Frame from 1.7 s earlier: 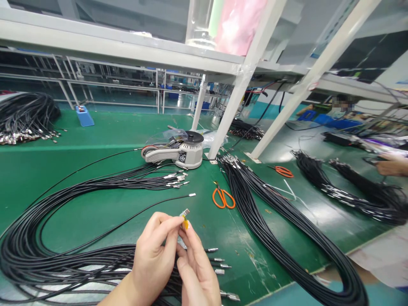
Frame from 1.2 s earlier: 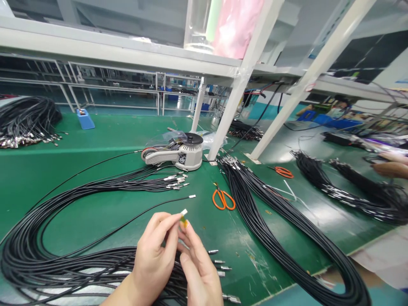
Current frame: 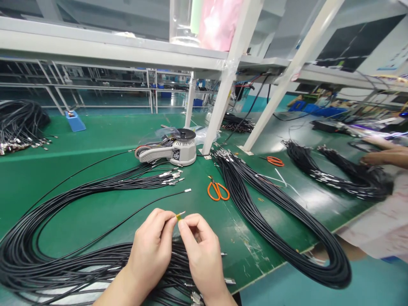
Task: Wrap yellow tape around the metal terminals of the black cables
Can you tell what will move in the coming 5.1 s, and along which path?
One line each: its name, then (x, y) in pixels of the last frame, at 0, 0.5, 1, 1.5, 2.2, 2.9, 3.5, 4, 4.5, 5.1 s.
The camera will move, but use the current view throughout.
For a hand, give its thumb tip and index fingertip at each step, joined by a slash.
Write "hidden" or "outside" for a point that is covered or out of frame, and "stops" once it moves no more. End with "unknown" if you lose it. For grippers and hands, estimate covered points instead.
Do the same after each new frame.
black cable with metal terminal: (180, 214) (181, 215) (181, 217) (182, 238) (197, 237) (201, 239) (200, 236) (200, 233) (198, 236) (205, 243)
piece of yellow tape: (178, 218) (179, 218) (179, 220) (180, 240) (195, 237) hidden hidden hidden (195, 237) hidden
left hand: (173, 218)/(179, 222) (179, 217)/(179, 226) (180, 217)/(178, 231) (183, 237)/(180, 249) (189, 239)/(196, 242) (192, 240)/(199, 240) unknown
right hand: (182, 221)/(181, 230) (182, 221)/(182, 234) (184, 221)/(183, 234) (182, 238)/(187, 240) (204, 239)/(204, 239) (199, 243)/(198, 242) unknown

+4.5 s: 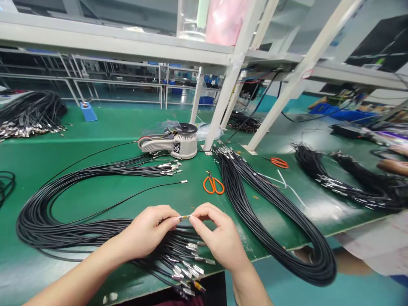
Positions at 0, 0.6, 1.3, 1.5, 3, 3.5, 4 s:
black cable with metal terminal: (184, 218) (190, 224) (192, 238) hidden hidden hidden hidden
black cable with metal terminal: (124, 200) (124, 200) (124, 200) (131, 198) hidden (140, 199) (136, 199)
piece of yellow tape: hidden hidden hidden hidden hidden (192, 204) (184, 202)
left hand: (180, 217)/(183, 228) (190, 224)/(187, 236) (181, 193)/(184, 195) (183, 182)/(185, 182) unknown
right hand: (192, 216)/(192, 222) (194, 220)/(194, 229) (202, 235)/(200, 244) (211, 213)/(206, 214) (200, 111)/(201, 113) (187, 228)/(191, 208) (172, 235)/(183, 206)

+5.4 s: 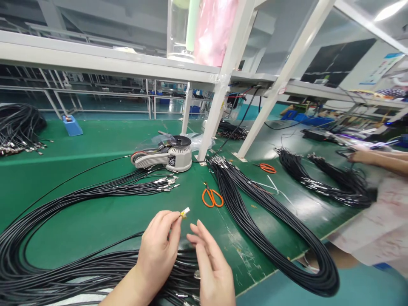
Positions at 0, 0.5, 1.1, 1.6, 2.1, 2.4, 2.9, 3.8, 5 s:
black cable with metal terminal: (133, 235) (135, 236) (187, 221) (188, 222) (190, 221) (190, 224) (189, 246) (182, 228) (206, 248)
piece of yellow tape: (183, 216) (185, 219) (188, 221) (188, 223) (189, 223) (188, 227) (189, 247) (182, 227) hidden
left hand: (179, 222)/(185, 217) (179, 225)/(185, 220) (182, 226)/(188, 227) (188, 224)/(185, 231) (192, 226)/(187, 233) (191, 228)/(187, 237) (189, 246)/(187, 256) (186, 233)/(185, 242) (204, 248)/(204, 258)
right hand: (199, 240)/(195, 224) (186, 219)/(185, 227) (191, 226)/(189, 229) (192, 226)/(189, 232) (194, 224)/(190, 232) (192, 227)/(192, 235) (189, 242)/(189, 240) (190, 223)/(185, 229) (209, 248)/(211, 256)

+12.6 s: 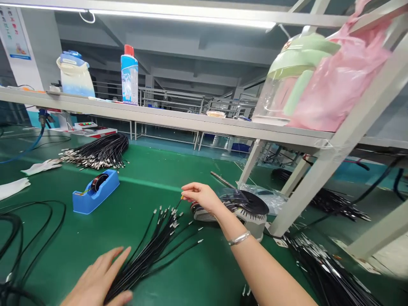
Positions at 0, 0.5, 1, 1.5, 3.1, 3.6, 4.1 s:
bundle of black cables: (137, 265) (151, 262) (151, 262) (151, 262) (116, 279) (107, 294) outside
piece of yellow tape: (182, 197) (186, 198) (193, 205) (195, 210) hidden hidden hidden
black cable with metal terminal: hidden (182, 214) (192, 209) (196, 213) hidden hidden hidden
left hand: (132, 274)/(135, 244) (183, 212)/(183, 222) (195, 209)/(193, 220) (196, 212)/(197, 223) (156, 229)/(150, 237) unknown
right hand: (183, 192)/(182, 190) (187, 193)/(187, 193) (193, 200)/(195, 204) (194, 206)/(196, 209) unknown

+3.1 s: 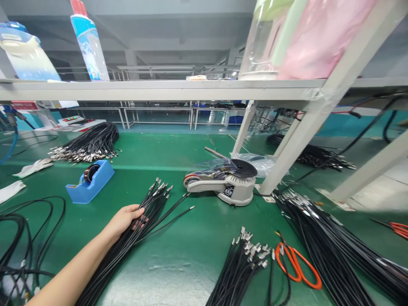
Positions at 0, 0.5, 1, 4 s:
bundle of black cables: (118, 251) (111, 263) (104, 278) (104, 252)
black cable with metal terminal: (288, 285) (270, 303) outside hidden

